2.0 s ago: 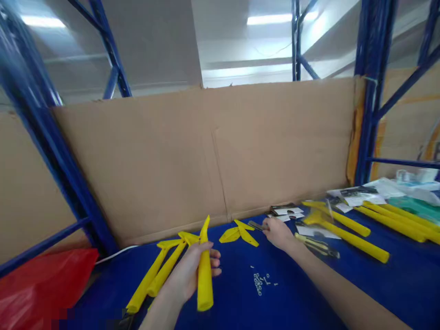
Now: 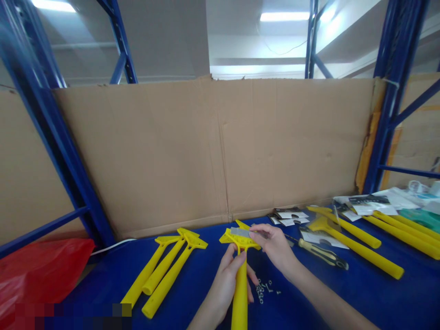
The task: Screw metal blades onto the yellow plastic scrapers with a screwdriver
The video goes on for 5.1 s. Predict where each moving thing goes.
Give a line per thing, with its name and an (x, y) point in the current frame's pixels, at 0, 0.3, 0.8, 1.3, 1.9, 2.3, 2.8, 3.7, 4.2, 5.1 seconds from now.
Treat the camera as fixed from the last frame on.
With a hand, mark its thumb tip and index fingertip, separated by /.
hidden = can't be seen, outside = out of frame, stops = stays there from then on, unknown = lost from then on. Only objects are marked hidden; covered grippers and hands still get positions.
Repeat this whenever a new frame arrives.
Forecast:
yellow plastic scraper handle: (241, 280) (244, 280) (244, 283) (242, 285) (256, 285) (260, 285) (280, 278) (283, 281) (278, 289) (275, 290)
metal scraper blade: (244, 234) (243, 234) (241, 239) (241, 242) (242, 240) (246, 240) (264, 227) (265, 226) (250, 241) (247, 245)
yellow plastic clamp plate: (253, 241) (253, 241) (253, 241) (253, 241) (253, 241) (253, 241) (253, 241) (237, 230) (224, 227) (232, 230)
left hand: (247, 248)/(246, 244) (251, 249)/(250, 248) (235, 235)/(236, 239) (233, 234)/(238, 242) (239, 239)/(242, 238) (241, 239)/(242, 242) (234, 230)/(237, 235) (231, 235)/(232, 239) (223, 225)/(224, 237) (232, 232)/(231, 241)
right hand: (249, 233)/(248, 230) (247, 234)/(246, 235) (244, 236)/(242, 242) (245, 244)/(246, 250) (250, 236)/(248, 244) (248, 239)/(244, 250) (261, 229)/(258, 240) (263, 230)/(259, 240) (250, 243)/(248, 261) (248, 246)/(246, 265)

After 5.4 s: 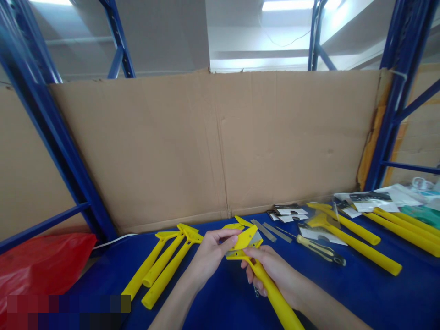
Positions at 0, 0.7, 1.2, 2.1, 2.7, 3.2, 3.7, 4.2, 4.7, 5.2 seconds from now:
yellow plastic scraper handle: (270, 286) (269, 286) (270, 286) (266, 286) (270, 289) (272, 288) (282, 281) (285, 277) (284, 277) (279, 279)
metal scraper blade: (253, 239) (258, 235) (241, 239) (243, 239) (243, 237) (244, 237) (254, 224) (259, 220) (257, 221) (253, 226)
yellow plastic clamp plate: (244, 238) (250, 239) (250, 241) (248, 244) (243, 246) (245, 246) (256, 230) (261, 227) (259, 228) (255, 233)
left hand: (241, 235)/(242, 238) (244, 238)/(249, 236) (243, 242)/(247, 236) (246, 242)/(241, 234) (236, 237)/(240, 235) (244, 261)/(246, 241) (239, 249)/(239, 239) (247, 278)/(255, 274) (257, 291)/(261, 297) (236, 237)/(239, 243)
right hand: (243, 246)/(242, 261) (246, 250)/(242, 260) (243, 246)/(243, 260) (240, 245)/(239, 262) (242, 249)/(243, 258) (243, 249)/(244, 257) (252, 233)/(251, 242) (257, 230)/(255, 238) (256, 230)/(254, 239) (249, 237)/(249, 247)

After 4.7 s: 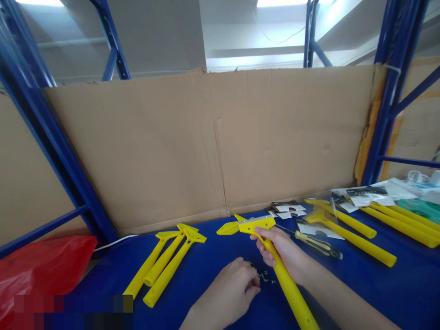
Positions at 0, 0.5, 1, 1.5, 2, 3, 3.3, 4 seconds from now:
yellow plastic scraper handle: (282, 272) (277, 275) (273, 279) (280, 275) (236, 207) (235, 213) (234, 214) (238, 210)
metal scraper blade: (256, 219) (251, 224) (248, 228) (252, 227) hidden hidden hidden hidden
yellow plastic clamp plate: (257, 225) (253, 231) (251, 235) (254, 231) (238, 232) hidden hidden hidden
small metal screw: (273, 281) (273, 281) (273, 281) (273, 281) (273, 281) (243, 245) (243, 245) (245, 241)
left hand: (256, 287)/(260, 293) (235, 235)/(237, 241) (237, 237)/(236, 239) (235, 248)/(249, 240) (231, 239)/(232, 237) (254, 245)/(246, 245) stops
right hand: (254, 228)/(252, 237) (248, 235)/(247, 245) (243, 239)/(244, 251) (250, 234)/(248, 246) (260, 229)/(259, 239) (241, 245)/(236, 252) (243, 244)/(237, 252) (247, 243)/(246, 242)

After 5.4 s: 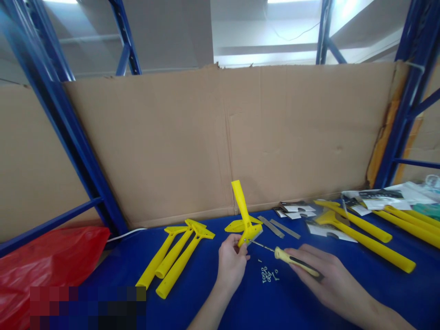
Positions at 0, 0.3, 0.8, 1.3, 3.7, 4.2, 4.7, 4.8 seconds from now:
yellow and black screwdriver: (289, 258) (285, 260) (280, 254) (277, 246) (279, 248) (282, 251) (280, 250) (284, 255)
right hand: (293, 264)/(279, 251) (289, 264)/(274, 254) (284, 254)/(283, 246) (287, 242)/(285, 232) (295, 243)/(292, 225) (295, 242)/(289, 235) (295, 244)/(290, 234) (297, 241)/(289, 241)

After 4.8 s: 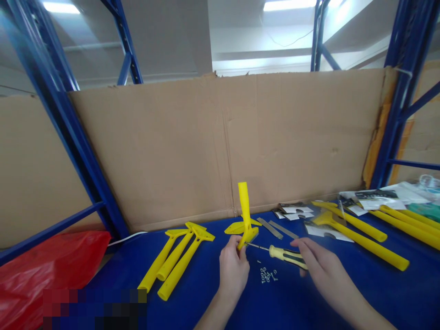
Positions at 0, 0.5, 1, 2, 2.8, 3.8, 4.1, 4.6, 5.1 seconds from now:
yellow plastic scraper handle: (245, 212) (242, 211) (234, 212) (237, 212) hidden (240, 213) stops
right hand: (294, 242)/(287, 241) (291, 255)/(285, 238) (293, 268)/(281, 254) (290, 263)/(285, 261) (292, 263)/(279, 249) (298, 245)/(296, 226) (297, 248)/(292, 230) (296, 249)/(292, 231) (299, 246)/(295, 227)

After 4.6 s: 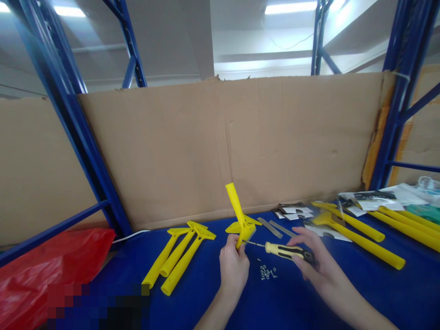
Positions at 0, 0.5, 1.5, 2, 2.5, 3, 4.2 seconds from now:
yellow plastic scraper handle: (238, 212) (238, 212) (238, 212) (243, 211) (241, 211) (243, 211) (289, 260)
yellow plastic clamp plate: (247, 235) (247, 234) (247, 235) (249, 235) (249, 235) (249, 236) (256, 229)
yellow and black screwdriver: (278, 250) (278, 247) (278, 249) (282, 251) (281, 250) (281, 250) (292, 235)
left hand: (240, 246)/(243, 241) (241, 246)/(244, 242) (241, 246)/(243, 241) (241, 247)/(244, 241) (241, 247)/(244, 242) (241, 246)/(245, 243) (248, 249)/(248, 250)
right hand: (295, 247)/(292, 230) (298, 245)/(294, 226) (294, 246)/(292, 226) (296, 240)/(292, 229) (294, 249)/(290, 227) (293, 253)/(286, 240) (282, 251)/(287, 245)

